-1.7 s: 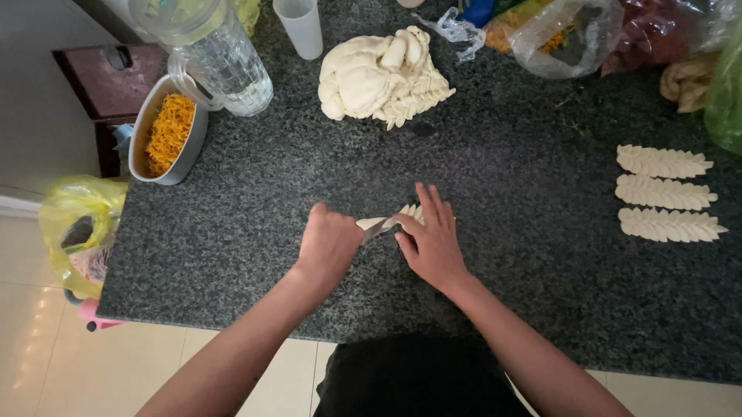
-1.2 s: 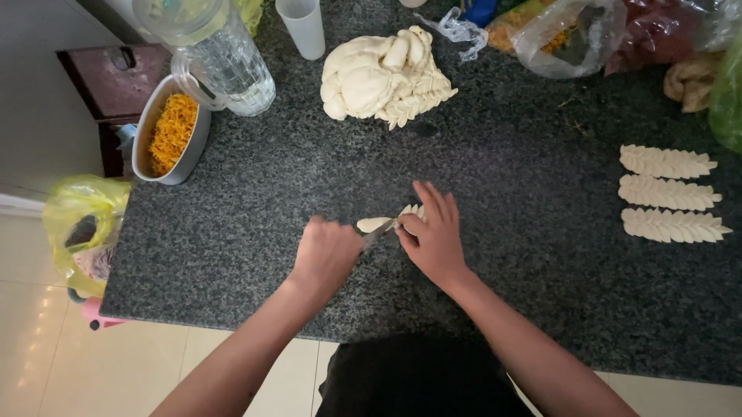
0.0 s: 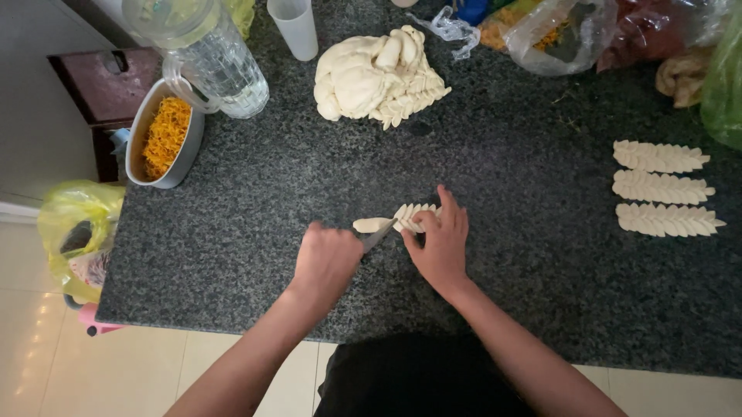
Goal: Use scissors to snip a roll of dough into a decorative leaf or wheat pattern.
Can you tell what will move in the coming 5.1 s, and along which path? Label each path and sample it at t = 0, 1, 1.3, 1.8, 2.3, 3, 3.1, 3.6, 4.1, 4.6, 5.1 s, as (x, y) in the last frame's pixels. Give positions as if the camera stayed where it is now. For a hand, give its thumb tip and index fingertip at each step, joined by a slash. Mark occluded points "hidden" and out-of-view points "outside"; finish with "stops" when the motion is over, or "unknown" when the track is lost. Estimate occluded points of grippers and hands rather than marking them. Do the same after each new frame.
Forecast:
blue-handled scissors: (366, 244) (349, 256) (352, 260) (342, 243) (342, 241) (353, 237) (355, 238) (361, 236) (343, 235) (325, 239) (326, 239)
left hand: (336, 248)/(343, 260) (317, 265)/(325, 270) (321, 273)/(326, 262) (312, 250)/(317, 239) (327, 238)/(324, 218) (337, 222)/(331, 226) (340, 219)/(329, 229) (333, 236)/(331, 250) (312, 238)/(314, 254) (293, 239)/(298, 252) (293, 245)/(296, 251)
right hand: (405, 229)/(416, 222) (430, 226)/(453, 196) (446, 222)/(452, 194) (463, 207)/(464, 191) (404, 228)/(396, 221) (399, 230)/(391, 224) (399, 230)/(391, 224) (389, 234)/(389, 222) (393, 220)/(399, 215) (398, 221)/(404, 198) (383, 238)/(391, 208)

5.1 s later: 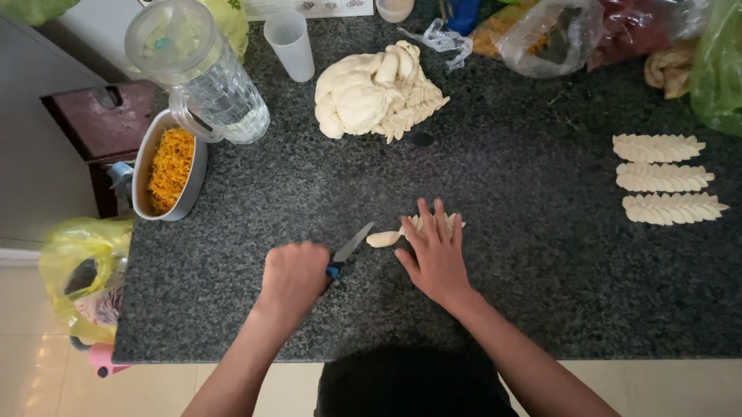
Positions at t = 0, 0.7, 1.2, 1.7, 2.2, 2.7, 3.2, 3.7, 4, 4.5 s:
blue-handled scissors: (341, 256) (341, 263) (349, 259) (367, 254) (374, 251) (371, 261) (371, 263) (373, 265) (373, 268) (346, 260)
left hand: (309, 265)/(312, 271) (311, 273)/(312, 276) (334, 260)/(331, 238) (343, 248)/(343, 237) (344, 254)/(341, 268) (340, 261)/(338, 284) (340, 264)/(340, 285) (339, 262)/(339, 287) (340, 270)/(348, 284) (321, 255)/(321, 249)
right hand: (396, 249)/(401, 219) (399, 258)/(400, 226) (416, 245)/(413, 227) (404, 247)/(398, 237) (402, 245)/(400, 232) (401, 243)/(406, 239) (408, 247)/(415, 244) (412, 245)/(420, 246) (411, 247)/(426, 247) (419, 237)/(420, 234)

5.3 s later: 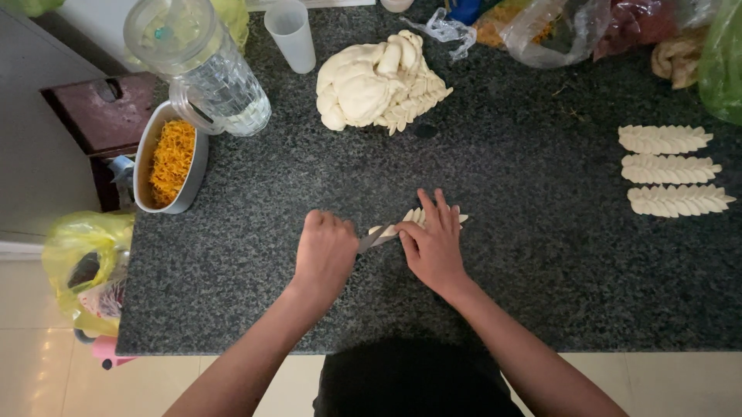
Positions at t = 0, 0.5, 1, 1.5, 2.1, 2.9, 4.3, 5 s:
blue-handled scissors: (364, 243) (374, 243) (354, 252) (351, 254) (348, 258) (347, 248) (370, 244) (365, 257)
left hand: (337, 239)/(334, 243) (344, 246)/(345, 265) (323, 252)/(325, 269) (319, 258)/(322, 271) (315, 261)/(318, 270) (322, 264)/(329, 237) (338, 250)/(342, 270) (335, 259)/(333, 279)
right hand: (402, 230)/(398, 229) (394, 234)/(396, 226) (402, 220)/(405, 210) (400, 235)/(399, 216) (398, 246)/(396, 220) (408, 231)/(406, 206) (388, 236)/(382, 227) (403, 238)/(410, 235)

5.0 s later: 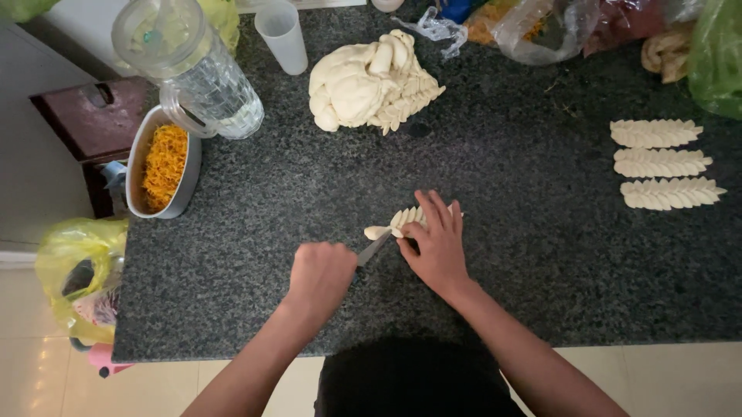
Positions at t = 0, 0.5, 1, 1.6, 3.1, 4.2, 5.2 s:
blue-handled scissors: (363, 257) (366, 255) (364, 260) (342, 252) (358, 248) (332, 262) (341, 249)
left hand: (333, 259)/(331, 280) (334, 255)/(335, 280) (330, 259)/(331, 282) (325, 253)/(321, 233) (335, 255)/(328, 266) (297, 267)/(303, 278) (325, 252)/(319, 235)
right hand: (400, 238)/(407, 234) (403, 233)/(410, 235) (405, 235)/(415, 235) (401, 233)/(396, 228) (381, 231)/(387, 226) (386, 244)/(390, 214) (386, 236)/(379, 232)

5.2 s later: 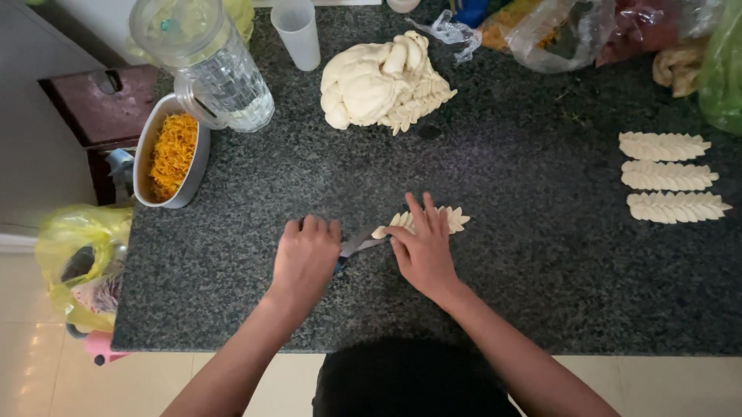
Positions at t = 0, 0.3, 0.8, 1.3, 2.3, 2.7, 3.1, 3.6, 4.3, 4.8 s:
blue-handled scissors: (348, 248) (352, 245) (359, 243) (363, 252) (360, 258) (339, 252) (350, 248) (352, 245) (344, 252) (338, 256)
left hand: (331, 250)/(326, 232) (332, 237)/(328, 226) (327, 244)/(331, 259) (330, 257)/(336, 272) (328, 261)/(333, 275) (322, 251)/(320, 232) (327, 242)/(329, 224) (326, 237)/(326, 239) (309, 255)/(318, 270) (304, 259)/(309, 269)
right hand: (393, 237)/(386, 233) (393, 234)/(386, 229) (389, 235)/(387, 224) (394, 236)/(401, 231) (405, 238)/(417, 234) (403, 229)/(402, 228) (392, 233)/(389, 234) (394, 232)/(388, 231) (387, 228)/(390, 224) (386, 237)/(384, 221)

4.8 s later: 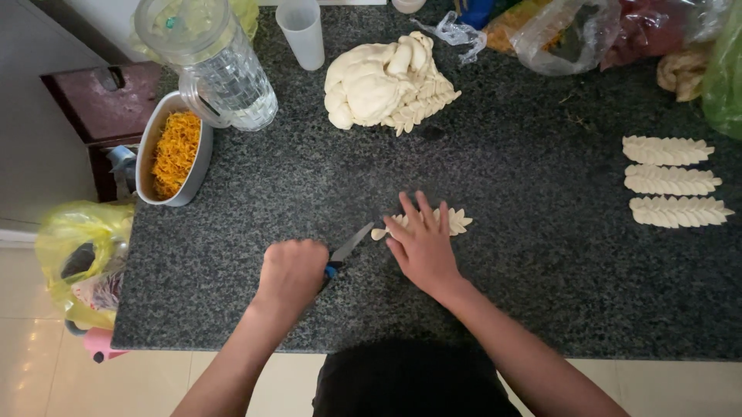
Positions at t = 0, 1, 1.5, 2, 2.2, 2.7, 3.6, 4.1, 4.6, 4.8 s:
blue-handled scissors: (340, 255) (342, 250) (345, 247) (354, 250) (353, 252) (356, 258) (340, 254) (341, 250) (342, 250) (347, 253)
left hand: (305, 258)/(310, 268) (324, 253)/(324, 229) (324, 245)/(322, 227) (321, 256)/(325, 269) (319, 257)/(324, 273) (321, 264)/(329, 277) (317, 245)/(321, 236) (323, 251)/(322, 232) (315, 246)/(318, 249) (313, 257)/(319, 270)
right hand: (388, 237)/(386, 220) (391, 235)/(384, 231) (388, 238)/(383, 232) (378, 241)/(375, 227) (382, 237)/(384, 233) (389, 241)/(399, 236) (391, 233)/(385, 231) (386, 234)/(381, 232) stops

